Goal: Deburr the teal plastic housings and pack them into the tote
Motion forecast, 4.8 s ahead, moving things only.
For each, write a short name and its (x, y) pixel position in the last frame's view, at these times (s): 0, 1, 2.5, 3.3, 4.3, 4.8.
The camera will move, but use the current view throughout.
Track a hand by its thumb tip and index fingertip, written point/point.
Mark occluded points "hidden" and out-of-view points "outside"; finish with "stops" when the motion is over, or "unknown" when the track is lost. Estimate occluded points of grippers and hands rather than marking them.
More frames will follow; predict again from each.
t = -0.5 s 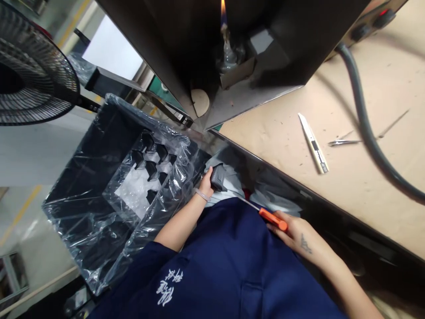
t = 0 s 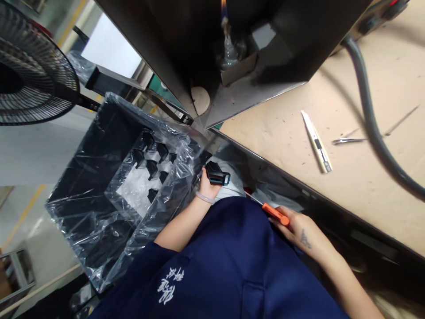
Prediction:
black and teal plastic housing: (216, 175) (221, 178) (222, 183) (218, 187) (226, 186) (230, 186)
orange air blow gun: (275, 214) (287, 223) (292, 231) (287, 223) (384, 235) hidden
left hand: (204, 164)/(213, 165) (226, 188)/(223, 171) (210, 194)/(227, 187) (216, 194)/(223, 185) unknown
right hand: (267, 218)/(271, 221) (276, 223)/(279, 226) (279, 233)/(283, 234) (276, 227)/(276, 228) (359, 230)/(358, 223) unknown

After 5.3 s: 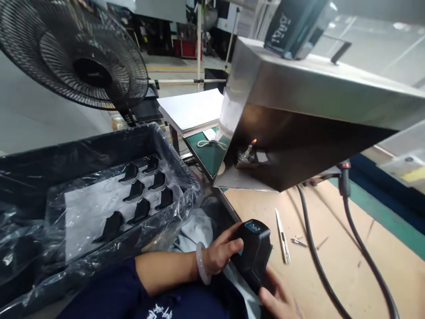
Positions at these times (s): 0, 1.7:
left hand: (243, 241)/(256, 229) (209, 232)/(211, 216)

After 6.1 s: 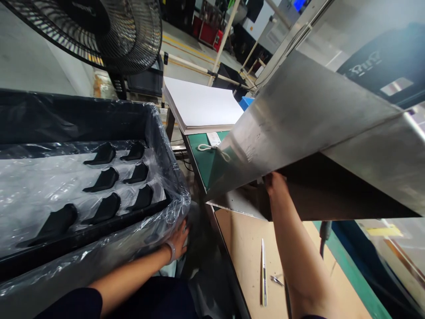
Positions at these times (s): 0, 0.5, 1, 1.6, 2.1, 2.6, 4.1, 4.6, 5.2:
black and teal plastic housing: (267, 180) (285, 179) hidden hidden (275, 238) (223, 293) (232, 315) (237, 315) (237, 314)
right hand: (269, 159)/(265, 161) (272, 172)/(280, 175) (263, 147)/(265, 147) (276, 151)/(275, 154) (283, 237)/(267, 230) (230, 306)/outside outside/(235, 282) outside/(240, 282) outside/(237, 278)

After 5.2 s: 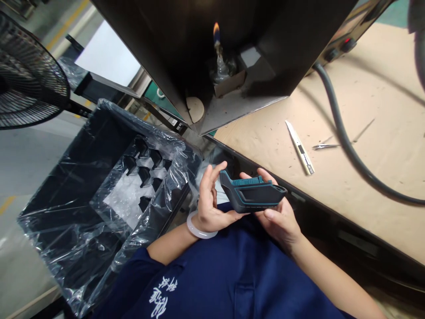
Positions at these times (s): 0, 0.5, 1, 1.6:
black and teal plastic housing: (251, 192) (252, 190) (219, 185) (217, 192)
left hand: (252, 220)/(209, 168) (249, 211)/(209, 171) (223, 214)/(167, 169) (222, 223)/(158, 172)
right hand: (264, 209)/(256, 171) (262, 203)/(258, 171) (228, 193)/(234, 167) (236, 201)/(234, 171)

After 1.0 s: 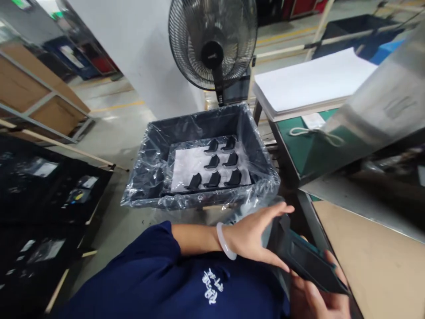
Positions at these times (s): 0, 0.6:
black and teal plastic housing: (305, 257) (309, 267)
left hand: (289, 286)/(288, 204) (300, 303)/(297, 208)
right hand: (304, 272)/(317, 251) (320, 297)/(321, 258)

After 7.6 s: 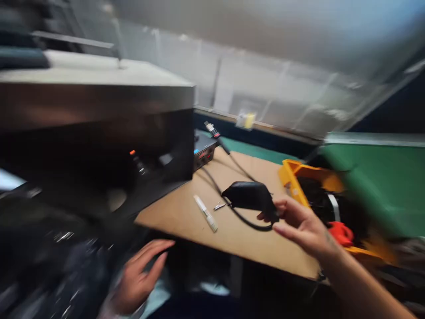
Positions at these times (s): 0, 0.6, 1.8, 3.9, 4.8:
black and teal plastic housing: (251, 198) (141, 277) (157, 265) (149, 269) (139, 266)
small metal nail clipper: (220, 206) (220, 206) (220, 206) (220, 206) (228, 221)
right hand: (274, 218)/(269, 206) (156, 300)/(158, 276) (169, 293)/(175, 259) unknown

